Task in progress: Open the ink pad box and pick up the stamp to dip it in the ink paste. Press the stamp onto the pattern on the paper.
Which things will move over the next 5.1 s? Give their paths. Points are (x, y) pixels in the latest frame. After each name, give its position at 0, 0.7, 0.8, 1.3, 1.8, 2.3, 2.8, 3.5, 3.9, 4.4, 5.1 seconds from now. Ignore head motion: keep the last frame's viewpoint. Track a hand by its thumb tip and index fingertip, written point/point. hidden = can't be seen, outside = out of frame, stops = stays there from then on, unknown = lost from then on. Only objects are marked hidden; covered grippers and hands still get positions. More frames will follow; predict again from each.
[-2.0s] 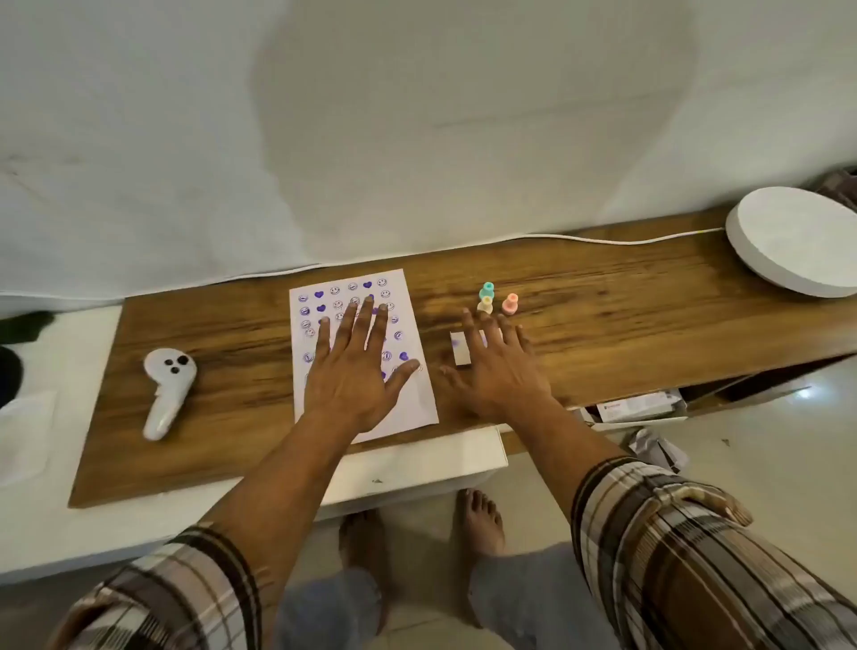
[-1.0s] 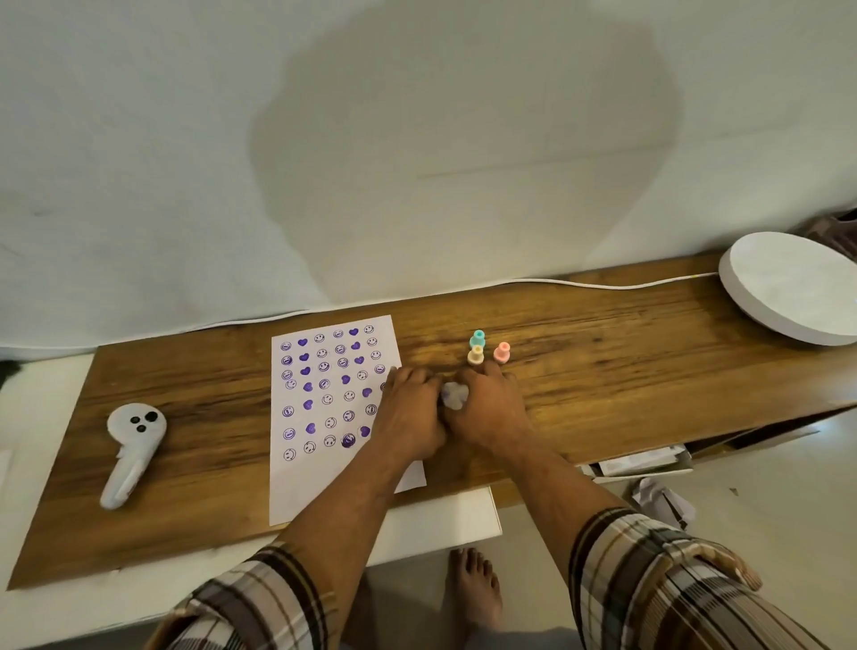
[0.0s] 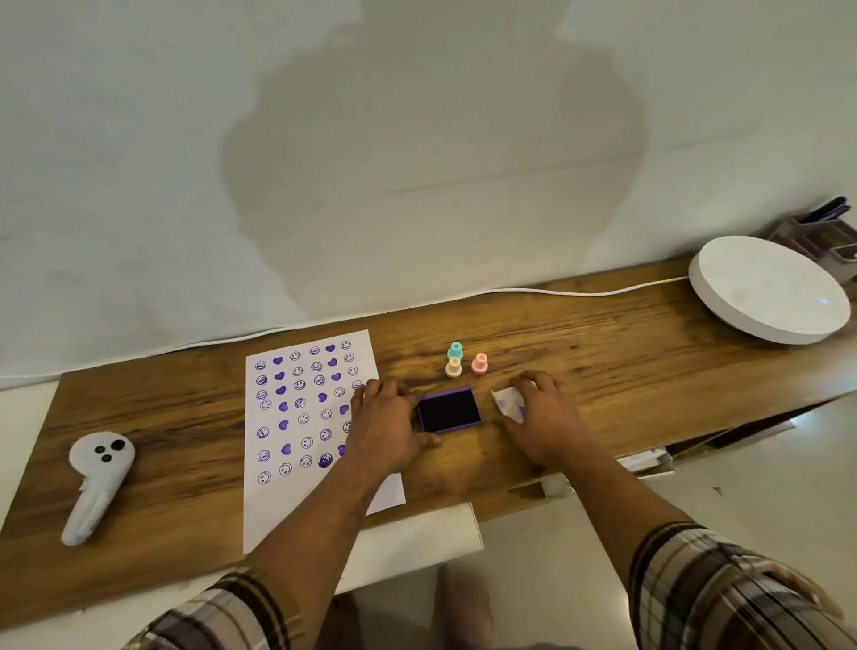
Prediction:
small pink stamp: (479, 363) (479, 362) (482, 364) (473, 347) (447, 343) (448, 352) (449, 398) (445, 404) (446, 404) (379, 441) (314, 483)
pink stamp cap with yellow smiley: hidden hidden hidden hidden (436, 343) (440, 352) (365, 372) (353, 409) (329, 408) hidden hidden
paper with purple smiley and heart prints: (317, 432) (317, 432) (317, 432) (317, 432) (317, 432) (317, 432) (317, 432) (317, 432) (317, 432) (321, 429) (346, 434)
left hand: (443, 436)/(423, 389) (442, 434)/(425, 375) (442, 429)/(427, 374) (449, 371)/(443, 325) (436, 365)/(427, 321) (442, 360)/(436, 340) (368, 377)/(362, 364) (359, 416)/(350, 398) (336, 416)/(327, 400) (242, 455)/(252, 430) (287, 468)/(283, 443)
right hand: (496, 414)/(513, 375) (479, 370)/(477, 346) (483, 372)/(480, 354) (480, 346)/(468, 342) (456, 347)/(439, 338) (457, 350)/(445, 346) (446, 396)/(451, 378) (447, 411)/(443, 390) (446, 415)/(443, 392) (373, 446)/(380, 434) (303, 492)/(314, 468)

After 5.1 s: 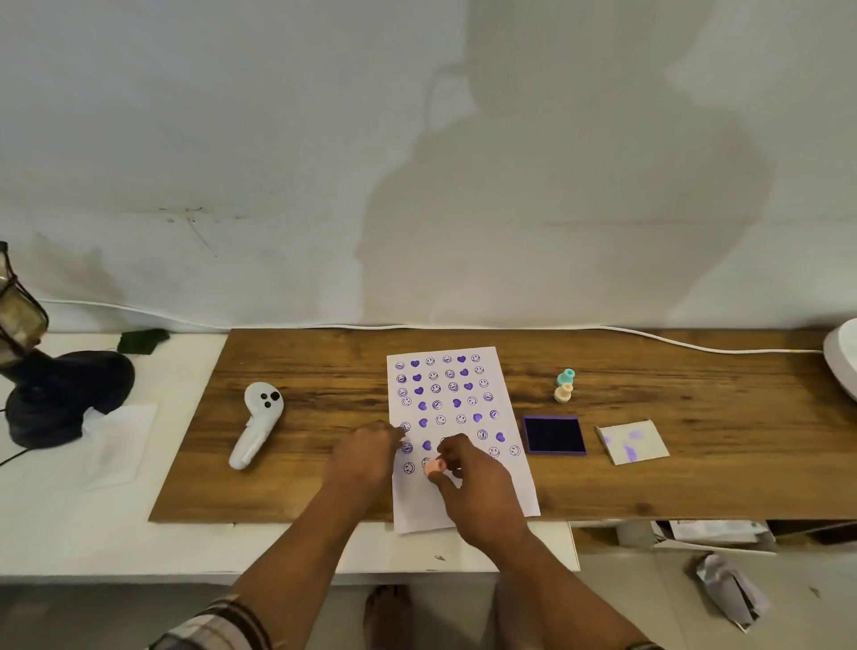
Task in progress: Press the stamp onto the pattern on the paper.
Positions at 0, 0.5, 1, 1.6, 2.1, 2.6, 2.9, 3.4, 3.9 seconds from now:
small pink stamp: (435, 466) (415, 464) (436, 446) (462, 425) (527, 348) (700, 143) (765, 110) (854, 68) (752, 199)
pink stamp cap with yellow smiley: hidden hidden hidden (401, 403) (434, 354) (496, 262) (591, 123) (662, 111) (631, 203)
left hand: (405, 449)/(401, 427) (402, 431)/(400, 416) (406, 441)/(401, 414) (405, 408)/(406, 393) (434, 342)/(434, 346) (554, 143)/(539, 140) (594, 138)/(576, 120) (664, 120)/(664, 91) (642, 214)/(619, 185)
right hand: (425, 471)/(436, 453) (411, 469)/(413, 454) (405, 473)/(408, 448) (456, 427)/(475, 425) (509, 356)/(523, 346) (630, 181)/(648, 161) (661, 162)/(679, 131) (691, 144)/(717, 101) (665, 223)/(663, 182)

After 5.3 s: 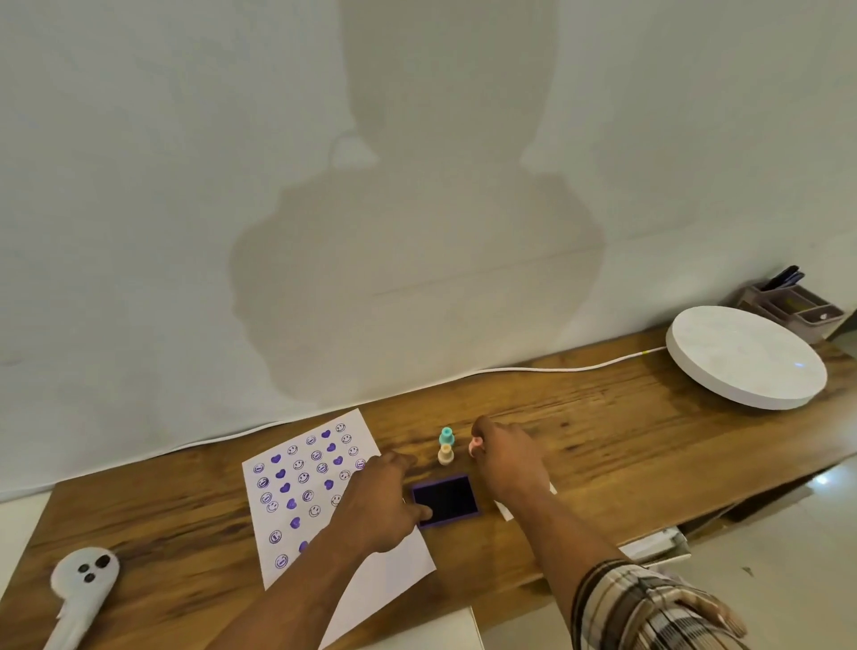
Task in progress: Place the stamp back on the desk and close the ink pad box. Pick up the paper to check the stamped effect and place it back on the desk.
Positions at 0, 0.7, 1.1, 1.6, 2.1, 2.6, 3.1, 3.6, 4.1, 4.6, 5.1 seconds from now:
white ink pad lid with purple stains: (508, 511) (510, 489) (486, 465) (459, 482) (446, 501) (442, 501) (440, 498) (442, 500) (463, 503) stops
left hand: (433, 509)/(415, 455) (437, 530)/(415, 467) (462, 508)/(454, 449) (446, 508)/(432, 463) (428, 524)/(417, 469) (426, 528)/(413, 479) (426, 526)/(412, 477) (425, 528)/(413, 484) (443, 530)/(435, 467) (330, 518)/(287, 491) (295, 544)/(274, 521)
right hand: (475, 449)/(473, 431) (486, 493)/(528, 449) (457, 476)/(510, 438) (454, 496)/(477, 440) (467, 513)/(456, 460) (465, 504)/(451, 458) (465, 508)/(450, 458) (469, 504)/(450, 456) (491, 511)/(471, 461) (411, 509)/(410, 485) (374, 505)/(389, 476)

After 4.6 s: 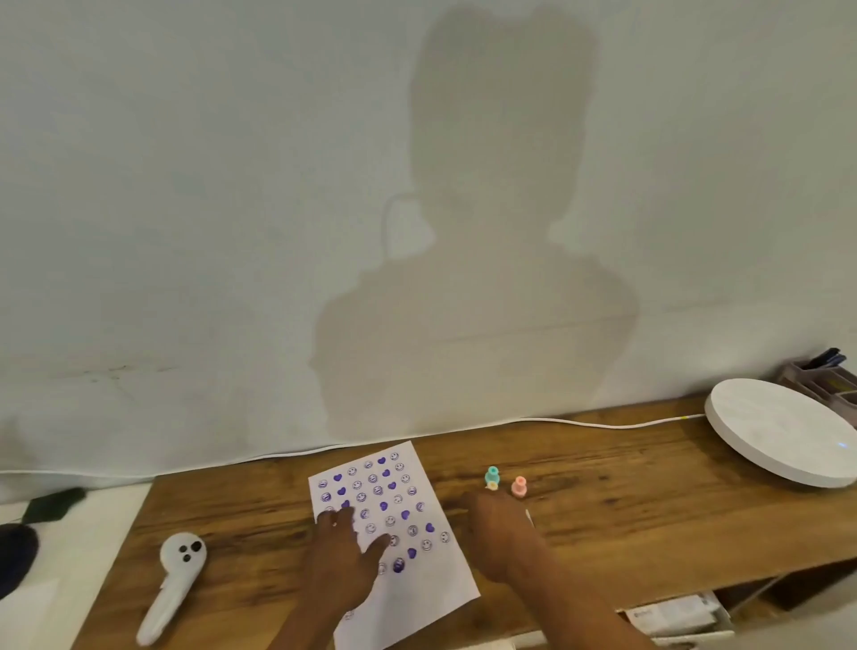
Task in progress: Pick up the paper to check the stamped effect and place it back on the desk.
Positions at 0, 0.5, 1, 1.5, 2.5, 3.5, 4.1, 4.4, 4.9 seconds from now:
paper with purple smiley and heart prints: (388, 540) (382, 539) (378, 538) (378, 544) (377, 535) (320, 318) hidden hidden outside
left hand: (390, 533)/(352, 506) (355, 555)/(336, 533) (367, 566)/(340, 539) (363, 559)/(343, 539) (344, 520)/(357, 526) (135, 280)/(218, 274) unknown
right hand: (462, 534)/(461, 513) (424, 530)/(438, 506) (411, 534)/(434, 509) (407, 538)/(426, 542) (418, 503)/(416, 524) (476, 328)/(451, 310) outside unknown

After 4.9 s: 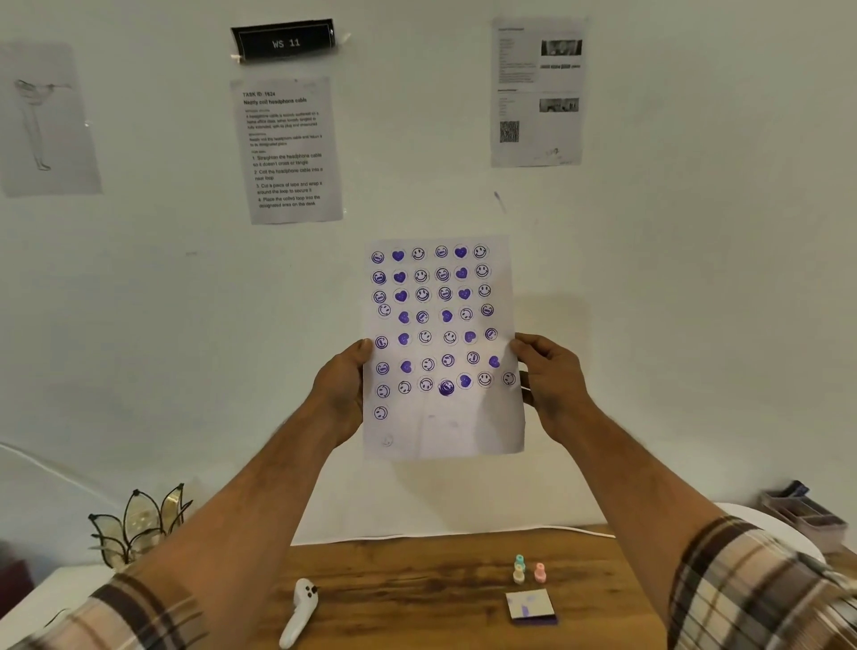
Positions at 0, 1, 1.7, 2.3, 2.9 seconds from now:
paper with purple smiley and heart prints: (442, 346) (424, 519) (422, 579) (426, 604) (427, 601)
left hand: (367, 350)/(389, 347) (375, 524)/(388, 525) (379, 578)/(389, 582) (383, 597)/(383, 593) (388, 597)/(384, 593)
right hand: (513, 350)/(506, 346) (478, 518)/(472, 516) (468, 568)/(464, 570) (465, 585)/(466, 589) (472, 579)/(475, 579)

